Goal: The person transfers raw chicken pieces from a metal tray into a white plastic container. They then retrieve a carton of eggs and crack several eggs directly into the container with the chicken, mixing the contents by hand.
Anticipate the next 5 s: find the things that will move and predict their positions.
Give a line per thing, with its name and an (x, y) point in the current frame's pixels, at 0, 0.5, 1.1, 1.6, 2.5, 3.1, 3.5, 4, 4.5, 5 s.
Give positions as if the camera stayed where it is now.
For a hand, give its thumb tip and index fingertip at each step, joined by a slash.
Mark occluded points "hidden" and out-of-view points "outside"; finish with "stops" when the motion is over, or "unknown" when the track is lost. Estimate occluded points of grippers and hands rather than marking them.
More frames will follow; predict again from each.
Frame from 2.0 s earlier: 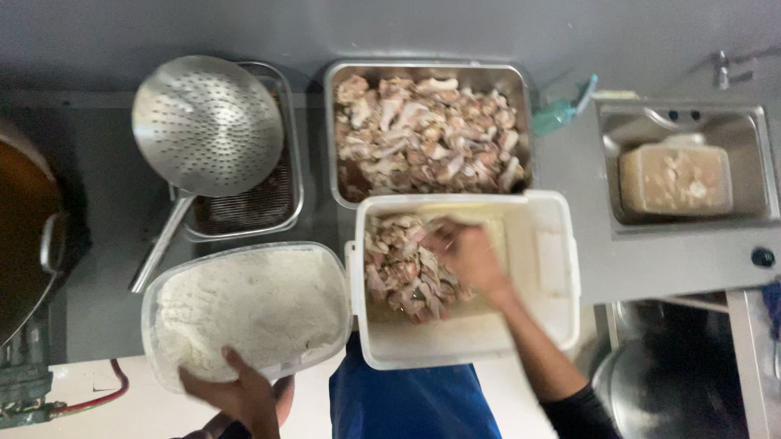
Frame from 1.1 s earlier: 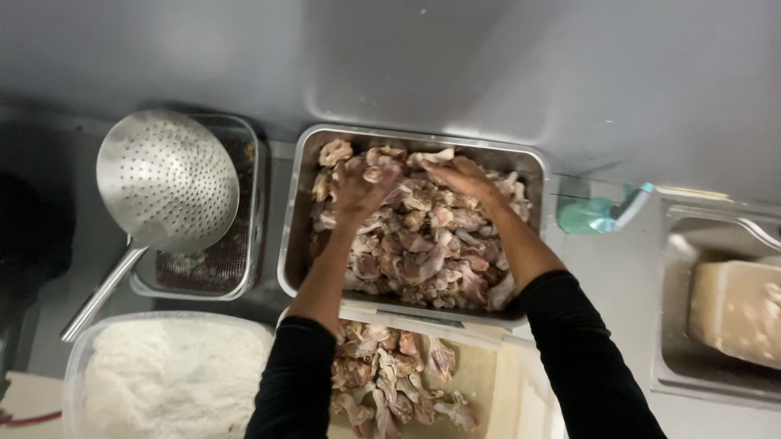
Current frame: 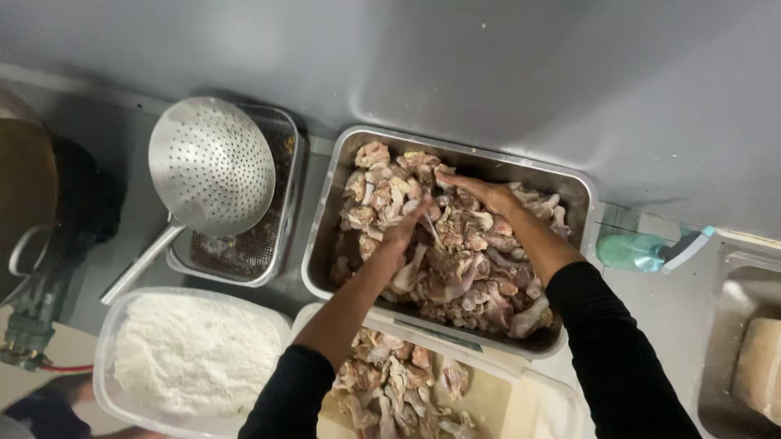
handful of raw chicken pieces: (454, 226) (425, 198) (463, 227) (464, 190) (402, 359) hidden hidden hidden hidden hidden
left hand: (418, 192)/(428, 211) (412, 200)/(421, 228) (435, 211)/(442, 216) (438, 171)/(437, 207) (360, 336)/(363, 330) (354, 370)/(365, 354) (366, 371)/(368, 365) (372, 351)/(373, 340) (391, 349)/(390, 349) (395, 330)/(395, 331)
right hand: (441, 177)/(443, 173) (417, 239)/(412, 183) (458, 252)/(467, 238) (461, 217)/(499, 175) (465, 365)/(463, 360) (431, 344)/(426, 334) (409, 318)/(413, 317) (427, 340)/(427, 330) (433, 323)/(435, 325) (453, 343)/(455, 336)

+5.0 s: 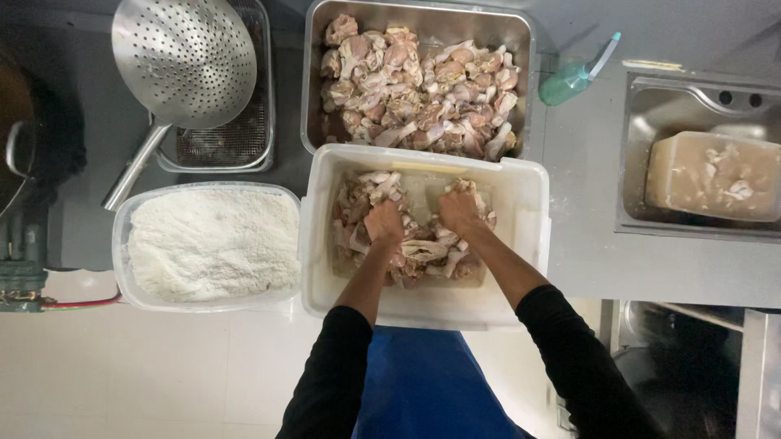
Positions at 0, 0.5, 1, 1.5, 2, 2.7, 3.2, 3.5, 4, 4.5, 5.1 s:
left hand: (392, 214)/(393, 216) (410, 241)/(405, 235) (398, 243)/(397, 231) (397, 238)/(397, 229) (425, 239)/(424, 234) (490, 240)/(499, 231) (389, 195)/(387, 180) (387, 172)/(387, 159) (384, 142)/(382, 128) (385, 101)/(377, 91) (386, 97)/(380, 96)
right hand: (446, 217)/(448, 212) (421, 207)/(414, 202) (430, 217)/(424, 212) (419, 230)/(413, 221) (431, 232)/(426, 241) (693, 169)/(691, 171) (495, 103)/(483, 84) (445, 81)/(439, 78) (447, 64)/(444, 62) (418, 82)/(422, 81) (430, 102)/(429, 96)

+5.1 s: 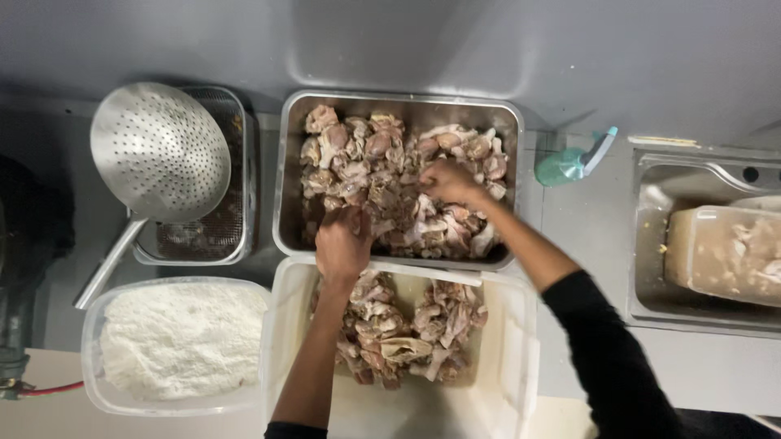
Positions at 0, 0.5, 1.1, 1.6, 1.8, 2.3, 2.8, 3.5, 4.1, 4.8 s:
handful of raw chicken pieces: hidden hidden hidden hidden hidden (370, 182) (355, 182) (386, 183) (393, 331) hidden
left hand: (366, 208)/(361, 206) (369, 212)/(367, 210) (380, 212)/(376, 211) (364, 210)/(361, 214) (372, 210)/(366, 208) (375, 205)/(370, 211) (398, 210)/(345, 174) (388, 213)/(375, 179) (366, 321)/(367, 307) (398, 159)/(388, 153)
right hand: (420, 189)/(419, 183) (621, 200)/(623, 192) (361, 140)/(368, 106) (333, 150)/(349, 135) (364, 175)/(376, 147) (336, 144)/(350, 137) (345, 177)/(352, 173) (382, 158)/(388, 155) (448, 334)/(446, 308) (466, 187)/(464, 176)

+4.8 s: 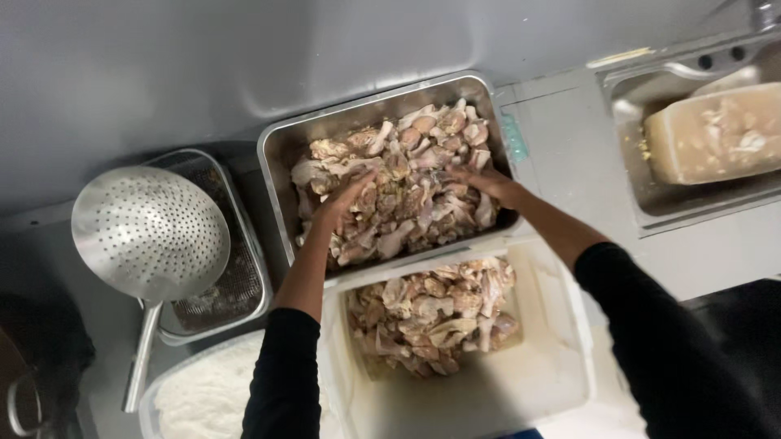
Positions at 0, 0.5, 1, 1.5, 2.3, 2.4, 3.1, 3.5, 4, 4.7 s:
handful of raw chicken pieces: (412, 201) (424, 200) (395, 192) (440, 339) hidden hidden hidden hidden hidden hidden
large handful of raw chicken pieces: hidden hidden hidden hidden (411, 180) (414, 175) (409, 197) (410, 195) (411, 184) (471, 289)
left hand: (377, 168)/(365, 165) (412, 213)/(382, 166) (375, 197)/(367, 184) (431, 339)/(426, 291) (367, 180)/(329, 174) (375, 174)/(340, 167) (392, 194)/(388, 190) (398, 218)/(360, 173) (398, 208)/(360, 152) (432, 358)/(399, 252)
right hand: (452, 173)/(445, 162) (438, 180)/(440, 181) (407, 167)/(397, 154) (454, 345)/(443, 316) (447, 152)/(479, 133) (449, 154)/(453, 148) (431, 158)/(429, 172) (429, 167)/(431, 175) (435, 152)/(430, 170) (508, 270)/(484, 252)

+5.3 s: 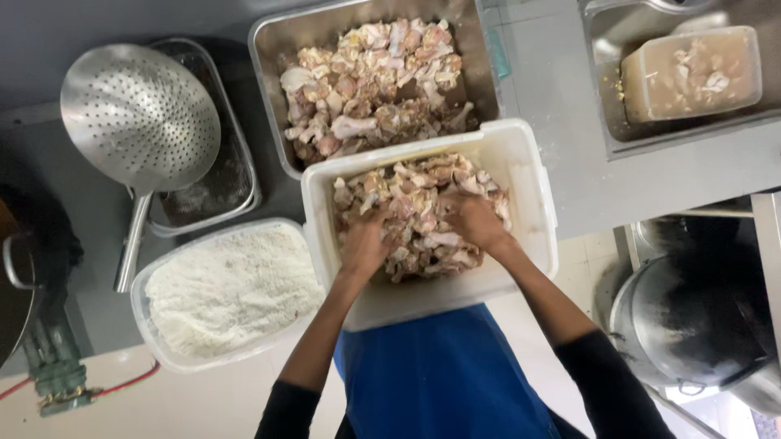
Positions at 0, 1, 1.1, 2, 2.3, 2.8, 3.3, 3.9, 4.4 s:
left hand: (392, 236)/(386, 208) (423, 227)/(426, 218) (419, 230)/(421, 226) (433, 224)/(458, 207) (433, 221)/(447, 205) (425, 232)/(429, 212) (396, 228)/(394, 218) (379, 254)/(382, 252) (414, 254)/(410, 250)
right hand: (445, 219)/(435, 199) (439, 223)/(437, 218) (447, 223)/(449, 222) (473, 228)/(469, 228) (452, 221)/(452, 222) (443, 208)/(443, 206) (613, 73)/(631, 48) (458, 202)/(451, 207) (437, 209)/(430, 201)

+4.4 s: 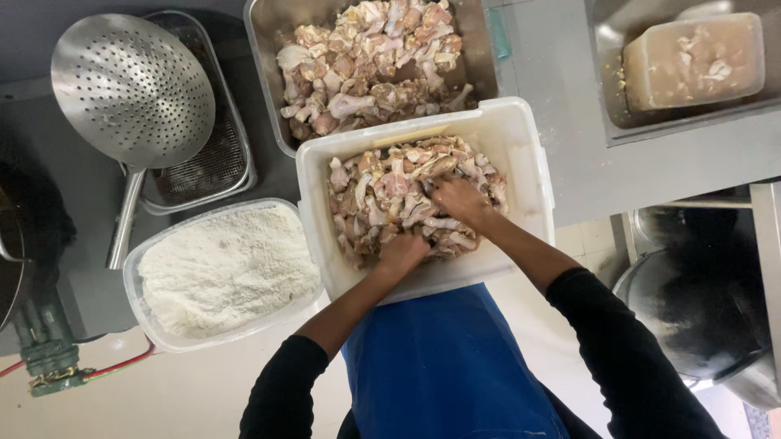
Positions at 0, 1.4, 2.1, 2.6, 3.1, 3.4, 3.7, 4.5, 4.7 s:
bunch of raw chicken pieces: hidden hidden (381, 36) (398, 59) (391, 53) (392, 71) (393, 85) (387, 82) (384, 81)
left hand: (418, 242)/(414, 238) (509, 185)/(504, 165) (338, 43)/(313, 20) (392, 55)/(378, 42) (324, 33)/(287, 31) (372, 53)/(341, 36) (362, 103)/(341, 66) (372, 82)/(369, 89) (369, 88)/(368, 103)
right hand: (443, 197)/(436, 188) (497, 169)/(485, 165) (432, 21)/outside (424, 56)/(420, 40) (433, 8)/outside (411, 37)/(415, 40) (434, 60)/(431, 66) (408, 41)/(408, 58) (408, 54)/(413, 55)

